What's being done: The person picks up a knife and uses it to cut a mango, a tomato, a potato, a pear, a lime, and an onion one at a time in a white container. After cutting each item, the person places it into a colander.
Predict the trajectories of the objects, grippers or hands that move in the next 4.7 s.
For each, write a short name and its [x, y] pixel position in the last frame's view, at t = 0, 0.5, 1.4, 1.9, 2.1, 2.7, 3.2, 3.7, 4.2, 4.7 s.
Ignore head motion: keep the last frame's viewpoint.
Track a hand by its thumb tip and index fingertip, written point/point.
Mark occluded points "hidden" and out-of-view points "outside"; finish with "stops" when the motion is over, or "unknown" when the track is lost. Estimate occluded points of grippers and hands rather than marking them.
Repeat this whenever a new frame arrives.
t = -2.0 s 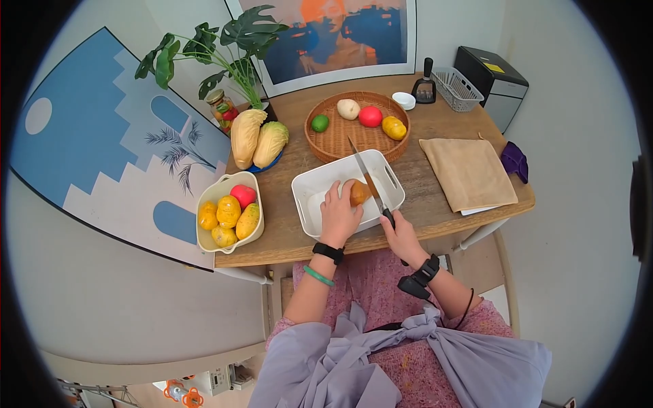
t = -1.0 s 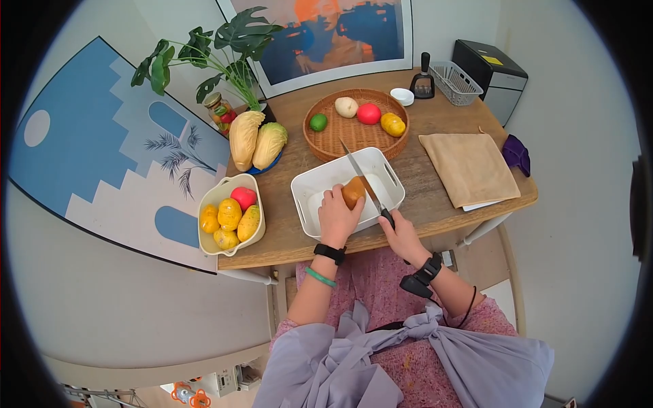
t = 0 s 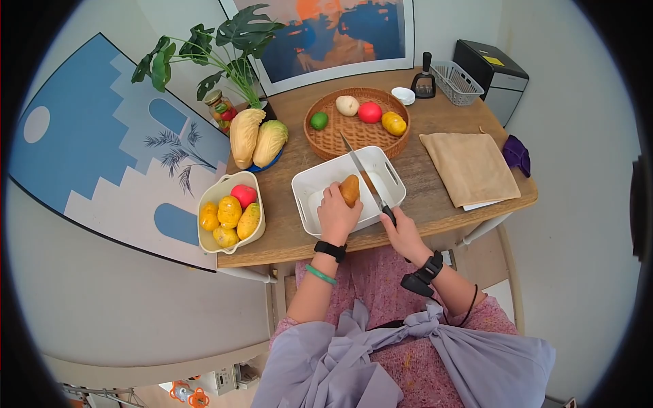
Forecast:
brown pear: [349, 190] [352, 189] [348, 187] [347, 188] [346, 187] [348, 191] [354, 196] [357, 200] stops
left hand: [357, 201]/[340, 185] [352, 194]/[339, 183] [356, 198]/[340, 181] [355, 195]/[335, 183] [349, 193]/[332, 180] [353, 193]/[335, 185] [351, 191]/[341, 193] [346, 195]/[340, 187] [346, 201]/[343, 192] [358, 212]/[347, 196]

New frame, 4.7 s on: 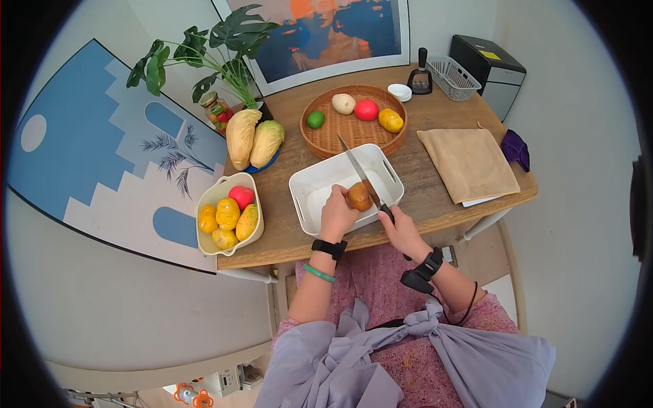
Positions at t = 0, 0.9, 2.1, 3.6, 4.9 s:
left hand: [356, 211]/[345, 195] [358, 204]/[343, 192] [356, 206]/[336, 186] [356, 208]/[342, 196] [351, 195]/[340, 183]

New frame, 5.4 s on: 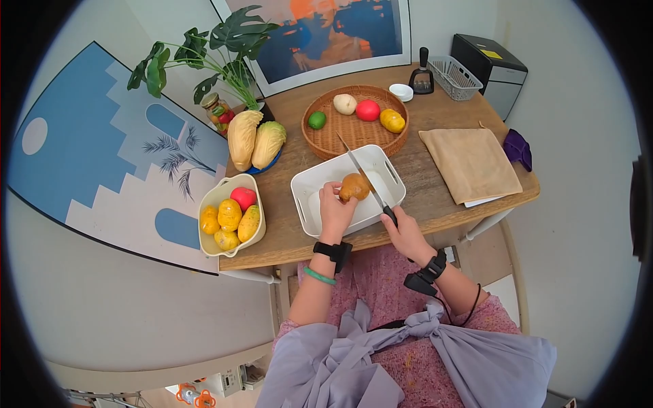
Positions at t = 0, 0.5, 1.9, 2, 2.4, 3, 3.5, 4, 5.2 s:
left hand: [353, 197]/[338, 185] [346, 200]/[341, 185] [352, 200]/[331, 176] [355, 198]/[336, 171] [360, 203]/[344, 177] [356, 200]/[353, 172] [354, 194]/[344, 181] [351, 193]/[338, 171] [352, 192]/[342, 184]

